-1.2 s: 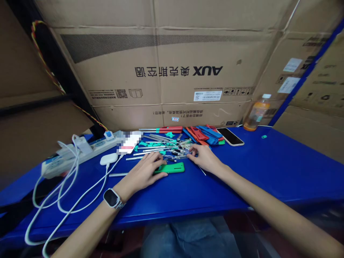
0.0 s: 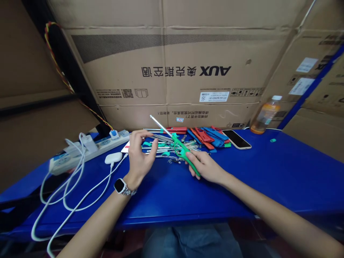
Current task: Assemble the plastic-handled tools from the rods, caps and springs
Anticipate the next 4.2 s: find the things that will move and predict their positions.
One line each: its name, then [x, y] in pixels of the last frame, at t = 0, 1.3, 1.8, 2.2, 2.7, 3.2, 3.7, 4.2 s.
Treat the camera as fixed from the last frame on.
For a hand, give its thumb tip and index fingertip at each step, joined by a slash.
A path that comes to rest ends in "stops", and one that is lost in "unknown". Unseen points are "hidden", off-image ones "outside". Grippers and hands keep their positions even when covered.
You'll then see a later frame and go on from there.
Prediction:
green-handled long lighter: [183, 151] [156, 152] [161, 157] [160, 158] [161, 158] [162, 158] [163, 161] [172, 156]
left hand: [158, 140]/[156, 135] [162, 148]/[160, 156] [168, 155]/[169, 157] [169, 156]/[167, 162] [170, 156]/[167, 162] [169, 156]/[167, 162] [170, 158]/[169, 163] [176, 160]/[177, 149]
right hand: [186, 153]/[188, 165] [173, 139]/[173, 138] [192, 134]/[187, 138] [191, 136]/[194, 139] [190, 135]/[195, 138] [190, 134]/[195, 139] [194, 133]/[202, 147] [174, 147]/[180, 157]

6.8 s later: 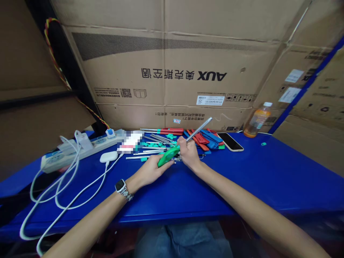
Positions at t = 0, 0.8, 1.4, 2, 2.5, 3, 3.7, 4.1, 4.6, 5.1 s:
green-handled long lighter: [171, 153] [177, 138] [169, 127] stops
left hand: [173, 162]/[168, 167] [163, 136]/[169, 132] [157, 127]/[158, 128] [159, 127]/[161, 128] [181, 138]/[184, 138] [179, 135]/[181, 132] [167, 135]/[167, 134] [159, 140]/[161, 138] [165, 137]/[168, 137] [176, 139]/[174, 141]
right hand: [178, 136]/[182, 150] [180, 145]/[178, 136] [176, 129]/[174, 123] [182, 129]/[181, 127] [195, 141]/[197, 139] [191, 139]/[192, 137] [177, 134]/[177, 133] stops

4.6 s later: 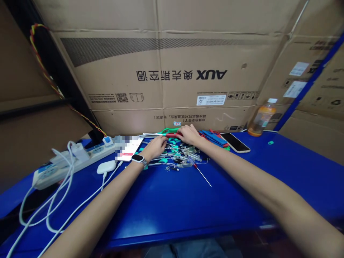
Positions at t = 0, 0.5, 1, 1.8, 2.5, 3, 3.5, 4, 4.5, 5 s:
red plastic handle shell: hidden hidden hidden [200, 137] [188, 137] [176, 170] [172, 178] stops
metal rod with wired igniter: hidden hidden hidden hidden hidden hidden hidden hidden [164, 156] [148, 162]
left hand: [166, 142]/[169, 141] [178, 144]/[176, 145] [174, 144]/[177, 143] [192, 142]/[197, 141] [192, 131]/[191, 136] [163, 163]/[159, 153] [160, 162]/[163, 162] [156, 164]/[156, 165] [163, 157]/[168, 156] [158, 163]/[157, 165]
right hand: [177, 135]/[179, 136] [178, 136]/[179, 135] [186, 134]/[181, 134] [200, 145]/[202, 143] [197, 151]/[194, 144] [188, 174]/[183, 166] [180, 164]/[182, 163] [179, 169]/[177, 167] [180, 165]/[181, 162] [182, 162]/[176, 165]

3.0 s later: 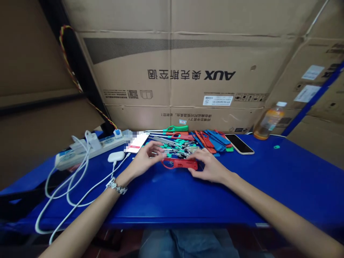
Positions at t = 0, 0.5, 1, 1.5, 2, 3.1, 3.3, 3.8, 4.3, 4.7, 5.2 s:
red plastic handle shell: [180, 164] [175, 171] [175, 171] [175, 171] [175, 171] [178, 171] stops
metal rod with wired igniter: hidden hidden hidden [169, 150] [155, 154] [125, 177] [125, 176] [125, 177] stops
left hand: [167, 156]/[164, 148] [165, 156]/[167, 156] [161, 157]/[161, 159] [168, 151]/[172, 150] [163, 155]/[162, 157] [172, 171]/[176, 173] [170, 170]/[173, 174] [171, 173]/[173, 179] [171, 173]/[174, 179] [171, 177]/[176, 180] [175, 170]/[176, 163]
right hand: [190, 168]/[186, 161] [183, 159]/[185, 158] [182, 163]/[180, 162] [183, 160]/[184, 157] [185, 157]/[180, 159] [179, 171]/[176, 171] [179, 168]/[175, 170] [182, 167]/[175, 171] [182, 165]/[175, 169] [183, 165]/[178, 157] [185, 165]/[182, 163]

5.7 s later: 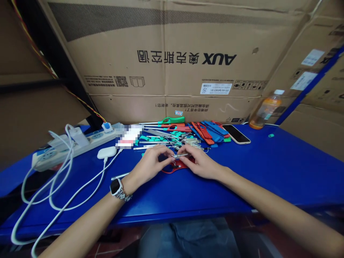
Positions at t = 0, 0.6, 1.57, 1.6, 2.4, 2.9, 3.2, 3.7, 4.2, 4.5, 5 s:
red plastic handle shell: [178, 165] [178, 165] [182, 167] [182, 167] [182, 167] [177, 166] [171, 168] [173, 168] [175, 168] stops
clear lighter fuel cartridge: [182, 156] [183, 157] [182, 163] [182, 163] [182, 163] [183, 163] hidden hidden hidden hidden hidden
left hand: [175, 158]/[174, 159] [176, 159]/[174, 160] [175, 173]/[181, 166] [175, 173]/[181, 166] [175, 172]/[182, 168] [165, 163]/[169, 162] [165, 163]/[169, 165] [164, 163]/[165, 166] [168, 163]/[170, 166] [170, 163]/[171, 167] [170, 165]/[169, 168]
right hand: [181, 159]/[179, 157] [180, 161]/[178, 159] [185, 164]/[180, 162] [185, 164]/[180, 162] [186, 164]/[180, 163] [185, 164]/[180, 160] [175, 163]/[173, 164] [177, 162]/[175, 164] stops

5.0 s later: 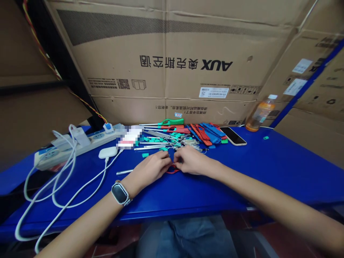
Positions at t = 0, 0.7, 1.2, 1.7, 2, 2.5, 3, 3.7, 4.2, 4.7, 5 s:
metal rod with wired igniter: [125, 172] [119, 176] [114, 180] [120, 173] [128, 165] [151, 165] [147, 167] hidden hidden hidden [160, 165]
left hand: [169, 165]/[168, 168] [164, 169]/[168, 170] [164, 169]/[168, 170] [166, 165]/[166, 167] [168, 162]/[168, 165] [168, 161]/[170, 164] [167, 162]/[169, 165] [167, 163]/[169, 165] [167, 163]/[168, 165] [165, 164]/[168, 166] [160, 165]/[164, 166]
right hand: [177, 163]/[175, 166] [178, 172]/[171, 169] [178, 172]/[171, 169] [176, 164]/[177, 168] [181, 161]/[177, 162] [182, 160]/[178, 164] [181, 161]/[178, 164] [177, 162]/[176, 165] stops

